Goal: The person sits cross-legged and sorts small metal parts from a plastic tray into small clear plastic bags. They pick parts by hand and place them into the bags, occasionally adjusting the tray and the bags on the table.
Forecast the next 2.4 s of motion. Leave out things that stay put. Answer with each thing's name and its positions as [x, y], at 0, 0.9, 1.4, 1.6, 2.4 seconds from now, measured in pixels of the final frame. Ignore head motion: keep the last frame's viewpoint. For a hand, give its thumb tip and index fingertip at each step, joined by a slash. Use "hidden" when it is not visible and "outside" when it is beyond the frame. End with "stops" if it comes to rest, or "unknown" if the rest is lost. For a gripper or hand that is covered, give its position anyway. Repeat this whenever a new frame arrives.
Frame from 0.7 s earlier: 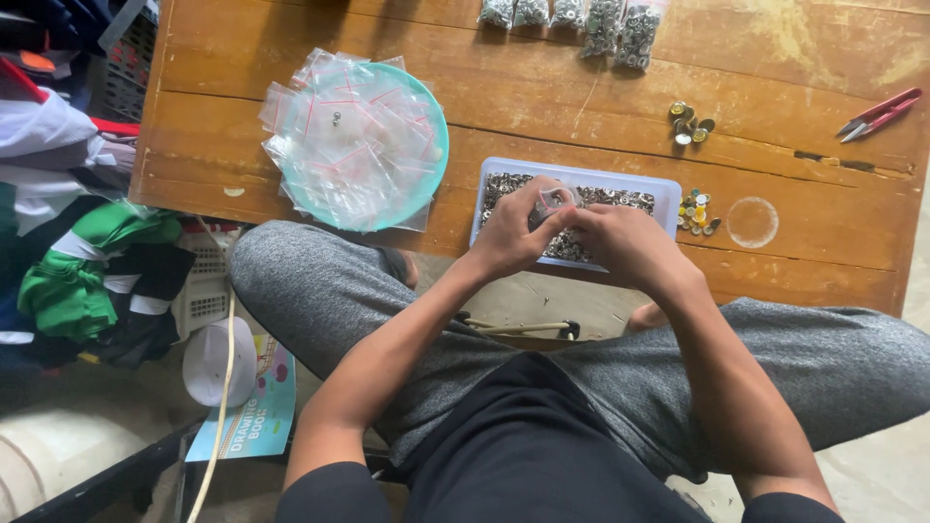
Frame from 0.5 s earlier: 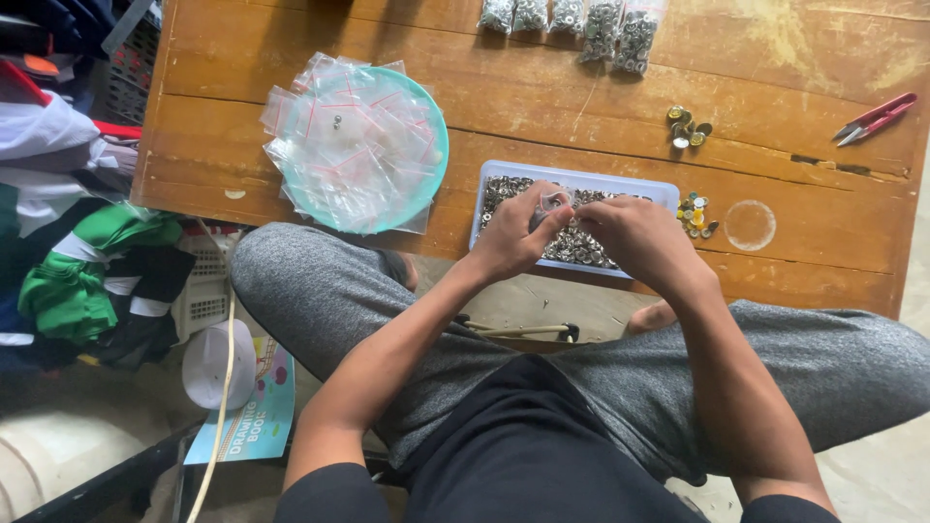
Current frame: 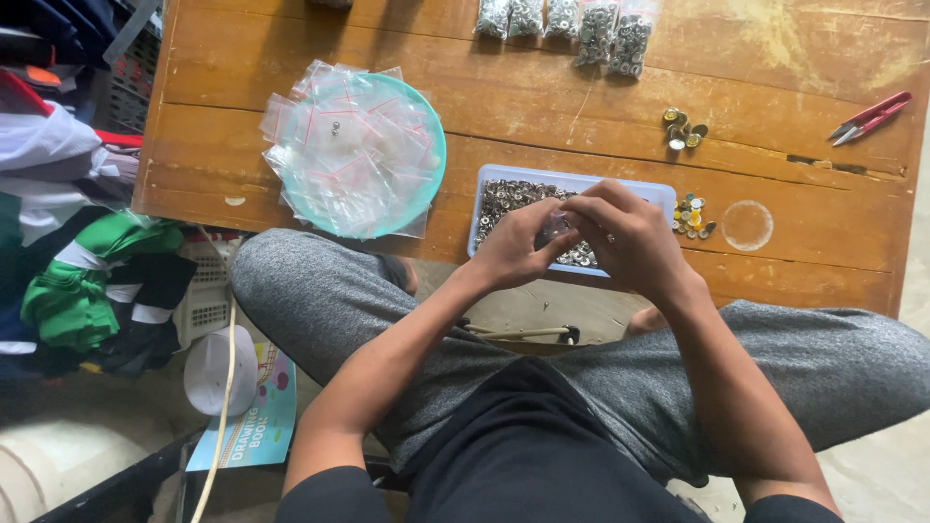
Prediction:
left hand: [581, 238]/[573, 223] [578, 256]/[572, 239] [568, 251]/[570, 231] [575, 258]/[583, 225] [572, 246]/[569, 239]
right hand: [572, 213]/[560, 207] [570, 235]/[560, 233] [579, 231]/[569, 218] [576, 234]/[562, 225] [576, 232]/[561, 216]

